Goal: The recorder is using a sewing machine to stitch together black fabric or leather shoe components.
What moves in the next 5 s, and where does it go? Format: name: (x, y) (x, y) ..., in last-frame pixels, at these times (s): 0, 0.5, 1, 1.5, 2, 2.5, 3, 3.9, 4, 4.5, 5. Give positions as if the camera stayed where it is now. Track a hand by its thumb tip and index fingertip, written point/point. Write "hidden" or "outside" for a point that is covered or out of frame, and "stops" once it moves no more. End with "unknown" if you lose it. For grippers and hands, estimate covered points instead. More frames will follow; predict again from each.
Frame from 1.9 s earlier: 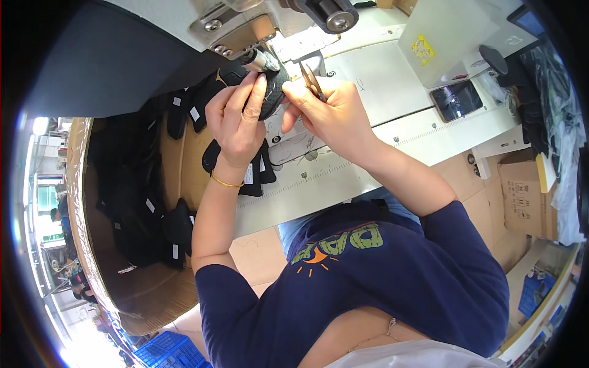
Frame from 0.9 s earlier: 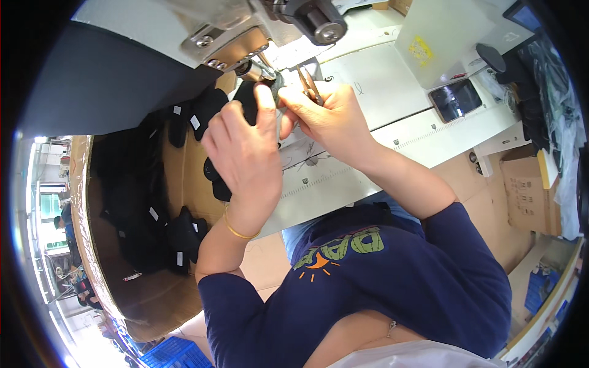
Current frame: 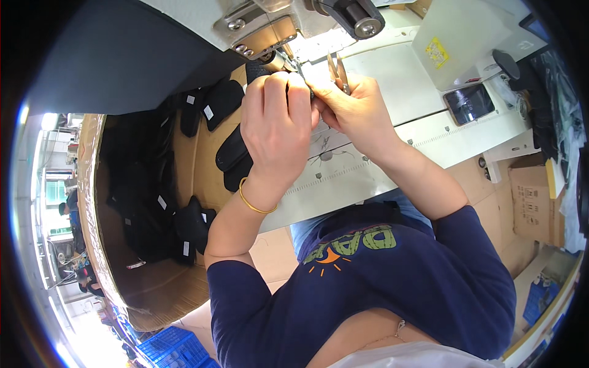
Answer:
metal thread snips: (339, 74) (349, 98) (317, 135) (346, 131) (340, 127) (382, 48) (335, 123) (342, 95) (339, 102) (343, 107) (331, 84)
black padded shoe tongue: (269, 75) (276, 85) (299, 164) (303, 142) (312, 159) hidden hidden hidden hidden hidden hidden
black padded shoe tongue: (231, 148) (231, 148) (231, 148) (231, 148) (231, 148) (242, 135) (277, 172) (283, 104) (279, 106) (281, 98) (279, 86)
left hand: (307, 98)/(296, 85) (288, 95)/(292, 78) (286, 139)/(293, 132) (280, 130)/(289, 115) (295, 143)/(309, 132) (247, 146)/(231, 123) (268, 155)/(267, 153) (263, 63)/(274, 59) (257, 64)/(267, 63) (278, 121)/(282, 103) (264, 100)/(275, 78)
right hand: (312, 80)/(316, 109) (336, 90)/(314, 108) (319, 138)/(324, 125) (338, 136)/(334, 140) (337, 119)/(328, 135) (367, 56)/(373, 62) (317, 122)/(320, 143) (312, 101)/(313, 125) (310, 105)/(312, 129) (314, 109)/(320, 135) (305, 87)/(308, 113)

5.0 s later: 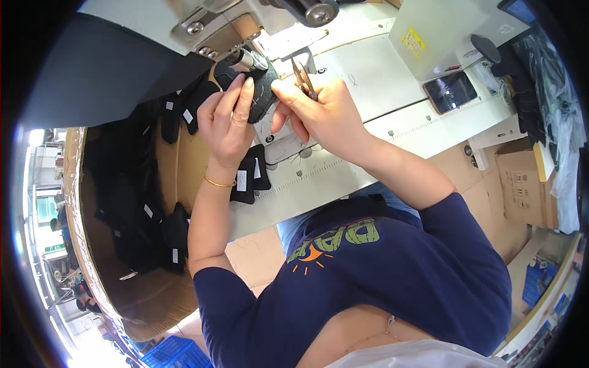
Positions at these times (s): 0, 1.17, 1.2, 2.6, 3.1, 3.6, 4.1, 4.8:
metal thread snips: (305, 81) (313, 76) (315, 75) (311, 114) (307, 150) (309, 130) (355, 106) (317, 135)
black padded shoe tongue: (250, 87) (249, 101) (250, 100) (249, 131) (278, 159) (284, 157) (353, 141) hidden
black padded shoe tongue: (241, 182) (241, 182) (241, 182) (241, 182) (241, 182) (241, 182) (243, 174) (251, 136)
left hand: (240, 102)/(249, 80) (264, 124)/(261, 105) (271, 126)/(267, 110) (246, 121)/(240, 100) (268, 138)/(275, 123) (264, 144)/(275, 131) (266, 165)/(235, 146) (216, 131)/(218, 110)
right hand: (278, 87)/(283, 113) (284, 85)/(284, 111) (285, 85)/(287, 113) (312, 117)/(307, 115) (306, 163)/(313, 138) (310, 126)/(306, 139) (352, 131)/(351, 125) (302, 139)/(295, 122)

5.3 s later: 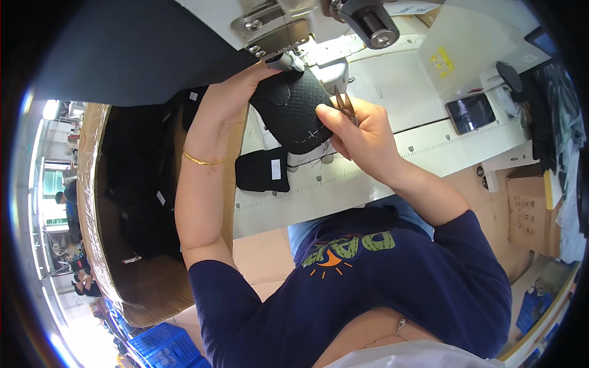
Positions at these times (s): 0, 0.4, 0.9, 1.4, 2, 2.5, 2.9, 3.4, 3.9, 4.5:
metal thread snips: (344, 106) (342, 122) (337, 113) (329, 91) (338, 85) (346, 80) (344, 80) (351, 96) (321, 139) (358, 151)
black padded shoe tongue: (291, 109) (290, 101) (293, 98) (283, 91) (268, 92) (286, 102) (284, 84) (288, 90) (300, 172) (308, 153)
left hand: (281, 65)/(290, 60) (254, 72)/(247, 57) (275, 113)/(292, 96) (269, 101)/(283, 73) (294, 104)/(295, 81) (305, 124)/(308, 111) (308, 102)/(304, 88) (295, 97)/(293, 83) (287, 146)/(298, 129) (287, 135)/(298, 126)
right hand: (321, 112)/(320, 128) (320, 121)/(327, 143) (314, 113)/(319, 137) (309, 94)/(307, 116) (313, 89)/(310, 115) (319, 88)/(322, 118) (318, 88)/(320, 116) (334, 89)/(314, 99) (319, 145)/(327, 132) (344, 135)/(336, 145)

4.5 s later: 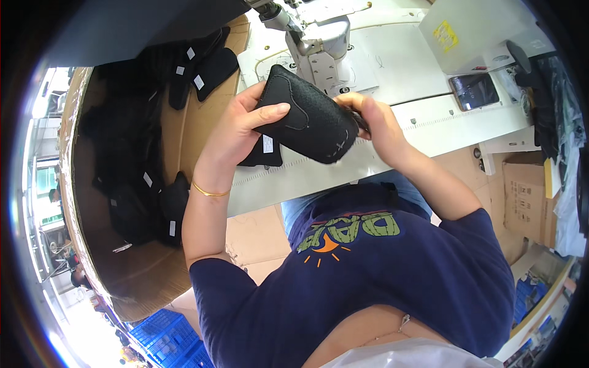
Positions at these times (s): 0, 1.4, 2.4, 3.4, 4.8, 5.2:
metal thread snips: (359, 120) (328, 135) (361, 103) (344, 79) (340, 44) (336, 46)
black padded shoe tongue: hidden (287, 149) (305, 114) (277, 63) (258, 46) (274, 48)
left hand: (281, 101)/(293, 93) (277, 153)/(256, 135) (278, 89)/(271, 85) (228, 33)/(238, 24) (286, 69)/(292, 47) (273, 71)/(272, 44)
right hand: (345, 102)/(335, 114) (319, 142)/(322, 153) (331, 122)/(329, 95) (321, 78)/(332, 109) (315, 50)/(314, 84) (310, 49)/(308, 82)

